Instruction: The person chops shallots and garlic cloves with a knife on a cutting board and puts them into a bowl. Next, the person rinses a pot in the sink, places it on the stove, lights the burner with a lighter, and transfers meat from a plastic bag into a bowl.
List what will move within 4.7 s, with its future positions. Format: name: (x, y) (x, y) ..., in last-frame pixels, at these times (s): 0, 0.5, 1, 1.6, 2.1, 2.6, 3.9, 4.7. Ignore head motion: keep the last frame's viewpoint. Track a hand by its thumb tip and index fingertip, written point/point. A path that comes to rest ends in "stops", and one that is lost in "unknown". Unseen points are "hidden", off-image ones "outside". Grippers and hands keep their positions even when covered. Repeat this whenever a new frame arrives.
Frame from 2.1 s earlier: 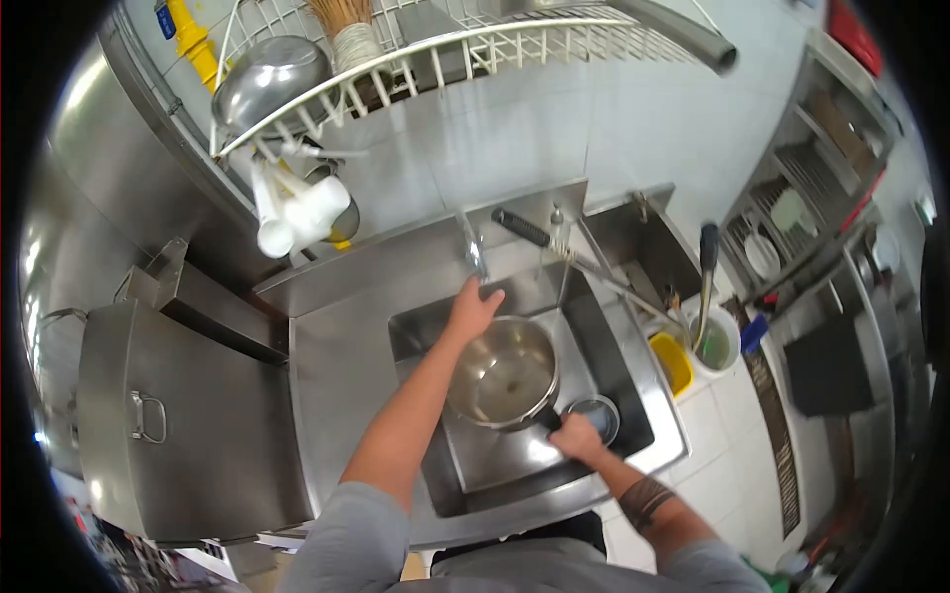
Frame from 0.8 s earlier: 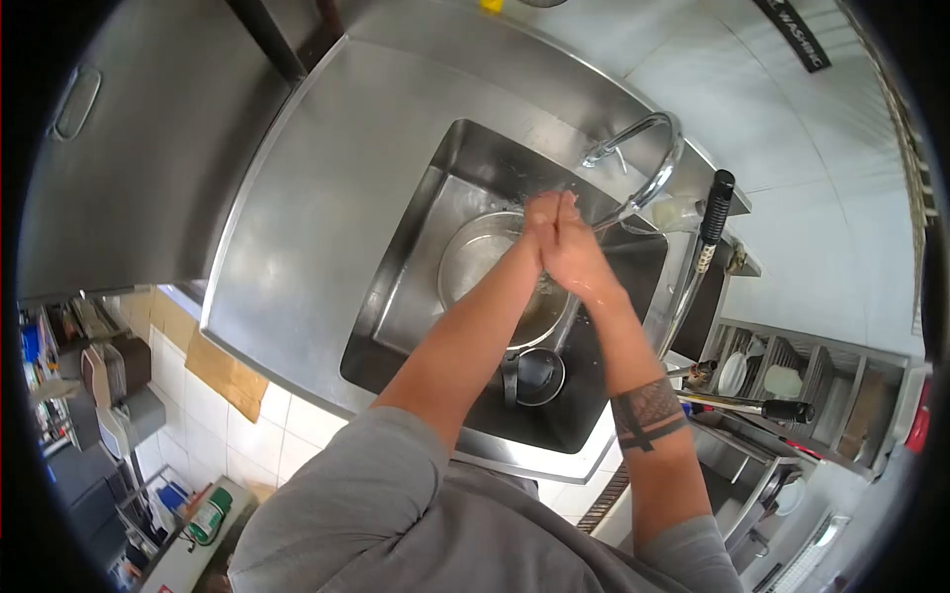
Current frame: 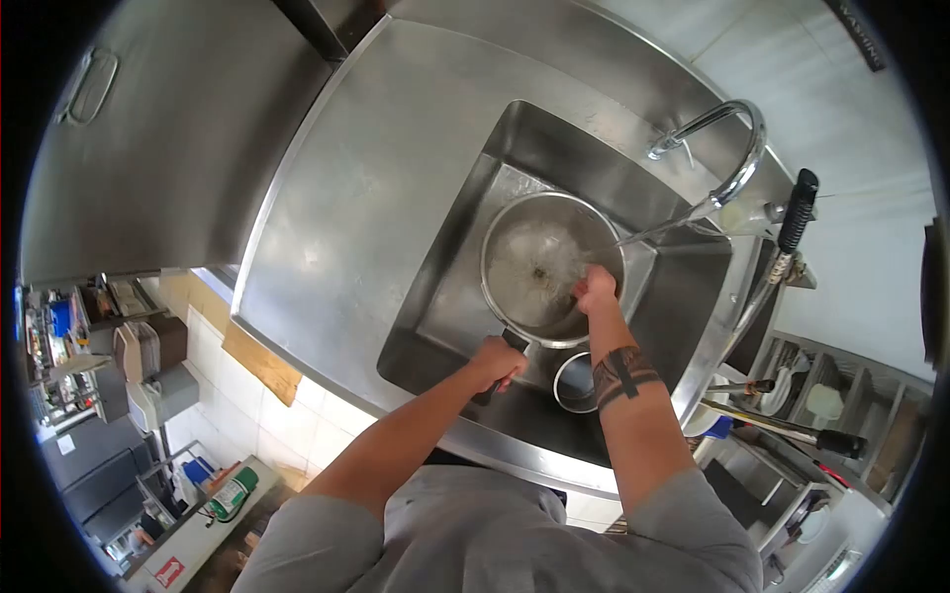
steel pot with black handle: (551, 270) (562, 301) (567, 289) (560, 277) (582, 342) (533, 360) (129, 342) (108, 206)
chrome gooseneck faucet: (727, 130) (727, 130) (727, 130) (727, 130) (727, 130) (711, 149) hidden hidden
left hand: (528, 364)/(516, 366) (489, 362)/(480, 364) (496, 346)/(488, 338) (494, 355)/(491, 349) (479, 447)/(490, 443) (481, 481)/(486, 480) (152, 402)/(154, 403) (101, 260)/(104, 265)
right hand: (592, 265)/(585, 266) (556, 309)/(557, 308) (526, 303)/(529, 298) (569, 351)/(581, 341) (689, 259)/(687, 261) (714, 148)/(711, 154) (359, 434)/(364, 435) (241, 368)/(244, 366)

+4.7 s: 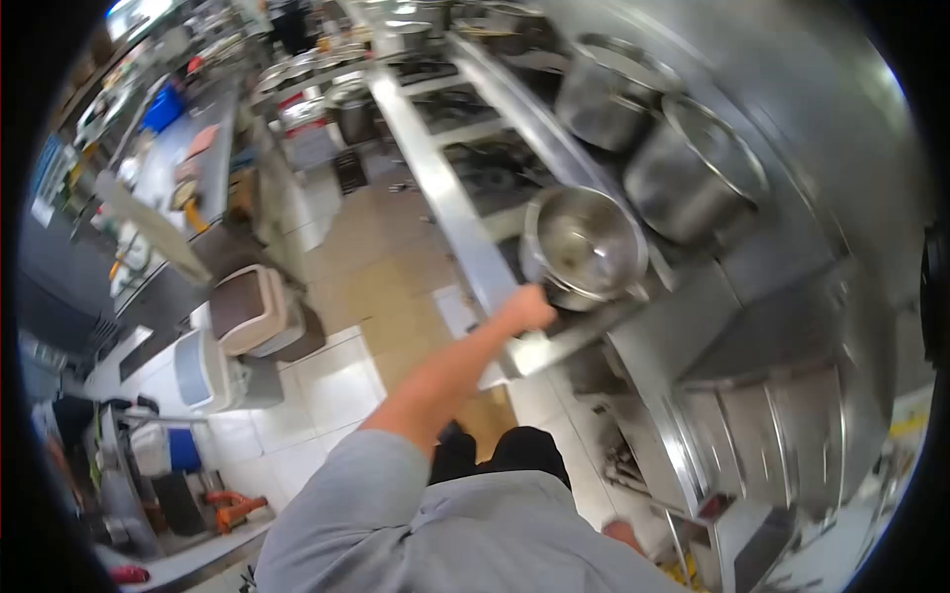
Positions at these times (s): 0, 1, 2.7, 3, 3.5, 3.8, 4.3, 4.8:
yellow long-nosed lighter: hidden hidden hidden (210, 59) (401, 278) (461, 317) (502, 276) (514, 276)
left hand: (548, 315)/(541, 323) (220, 368)/(222, 374) unknown
right hand: (595, 537)/(596, 535) (326, 224)/(326, 227) unknown

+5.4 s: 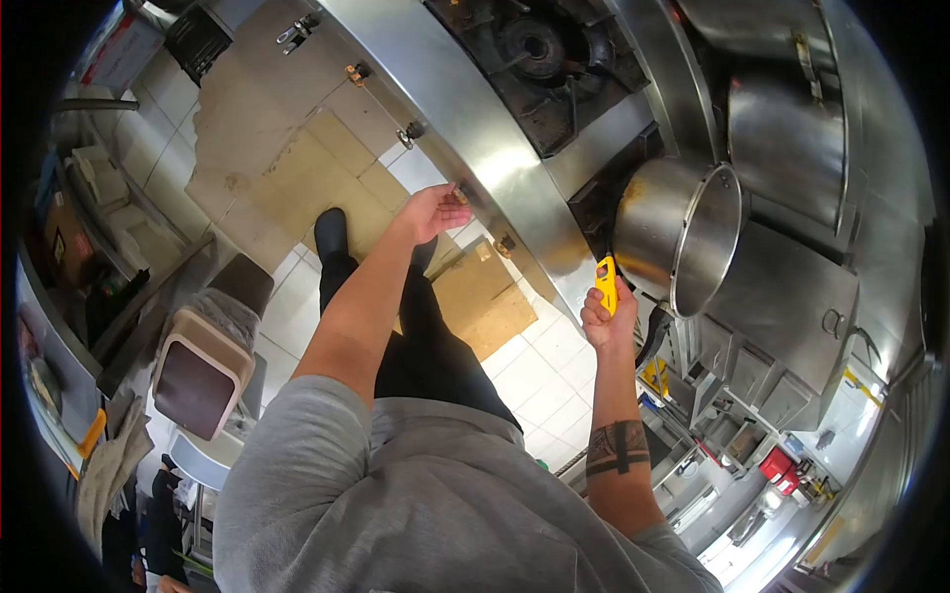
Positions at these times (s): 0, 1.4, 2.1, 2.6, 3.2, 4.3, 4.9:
yellow long-nosed lighter: (606, 283) (530, 358) (113, 362) (75, 421) (75, 421) (75, 421) hidden
clear plastic bag of meat: hidden hidden hidden hidden hidden (213, 428) (232, 535)
left hand: (454, 184)/(462, 197) (423, 231)/(426, 233) (299, 442)/(294, 435) (276, 458)/(288, 457) (310, 446)/(325, 440) (379, 506)/(381, 499) (411, 529)/(417, 520)
right hand: (620, 277)/(605, 270) (529, 380)/(531, 354) (126, 382)/(97, 360) unknown

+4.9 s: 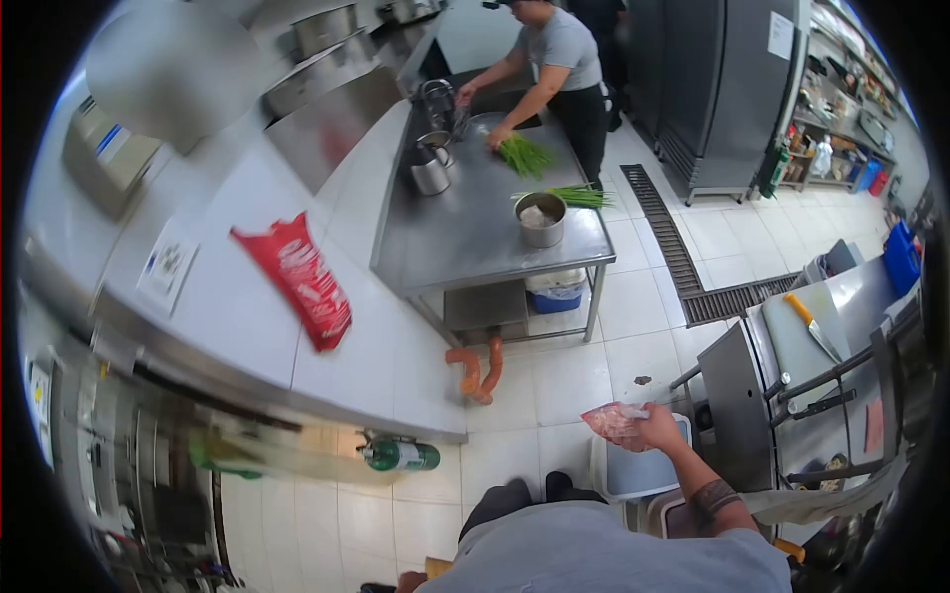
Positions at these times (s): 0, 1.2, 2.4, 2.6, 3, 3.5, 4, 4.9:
clear plastic bag of meat: (617, 424) (807, 283) (846, 313) stops
left hand: (430, 573)/(427, 572) (663, 219)/(659, 223) (751, 161)/(745, 162) (763, 162)/(758, 162) (807, 155)/(805, 156) (848, 185)/(846, 185) (865, 202)/(866, 206) unknown
right hand: (636, 423)/(643, 414) (833, 265)/(832, 267) (854, 184)/(858, 189) (857, 199)/(859, 204) (855, 213)/(855, 221) unknown

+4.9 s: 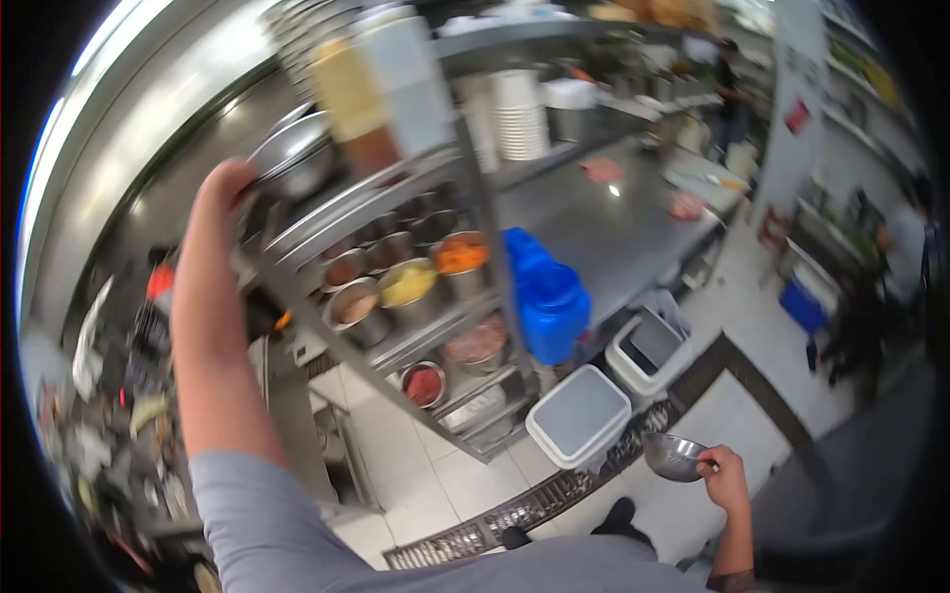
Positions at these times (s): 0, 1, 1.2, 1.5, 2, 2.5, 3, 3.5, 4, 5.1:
clear plastic bag of meat: (686, 206) (686, 206) (686, 206) (686, 206) (686, 206) (687, 207) (721, 195) (706, 156) (697, 135) (667, 80)
small steel strainer bowl: (675, 457) (752, 366) (772, 327) (786, 282) (806, 240) (763, 178) (762, 164) (743, 144) (729, 121) (668, 73)
steel mixing bowl: (288, 151) (528, 501) (645, 359) (678, 185) (669, 149) (671, 151) (671, 151) (671, 151) hidden hidden
left hand: (261, 174)/(255, 188) (531, 524)/(518, 521) (643, 374)/(635, 365) (679, 191)/(678, 193) (672, 147)/(670, 155) (692, 201)/(676, 195) (724, 189)/(724, 194) (743, 166)/(739, 169) (702, 132)/(697, 133) (664, 76)/(663, 76)
right hand: (702, 468)/(704, 460) (768, 373)/(767, 371) (786, 335)/(785, 332) (800, 293)/(800, 292) (817, 246)/(817, 245) (771, 180)/(769, 180) (769, 166)/(768, 167) (747, 145)/(746, 146) (734, 123)/(734, 124) (673, 76)/(673, 75)

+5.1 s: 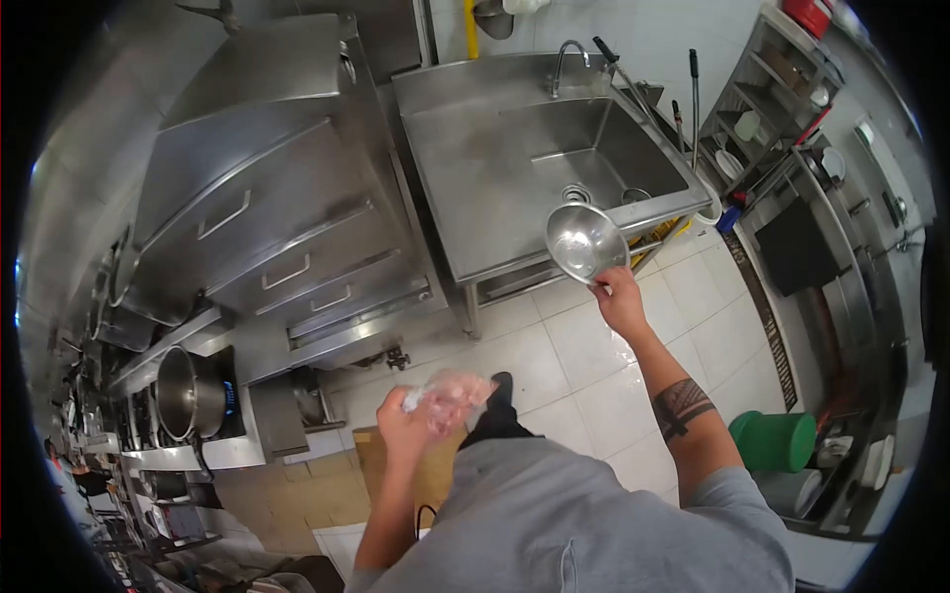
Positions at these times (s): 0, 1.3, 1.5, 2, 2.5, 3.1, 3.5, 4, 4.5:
clear plastic bag of meat: (451, 400) (585, 191) (588, 203) (595, 197) (615, 192) (573, 207) (573, 209) (578, 199) (586, 200)
small steel strainer bowl: (585, 243) (568, 202) stops
left hand: (430, 394)/(423, 394) (587, 156)/(582, 156) (588, 166)/(584, 167) (599, 179)/(593, 175) (601, 173)/(593, 170) (583, 179)/(575, 188) (571, 196)/(567, 201) (572, 180)/(568, 184) (607, 182)/(605, 181)
right hand: (596, 288)/(599, 283) (595, 166)/(581, 157) (602, 174)/(587, 171) (614, 171)/(614, 166) (631, 155)/(628, 151) (591, 184)/(587, 186) (588, 187)/(583, 188) (593, 175)/(590, 177) (605, 180)/(601, 182)

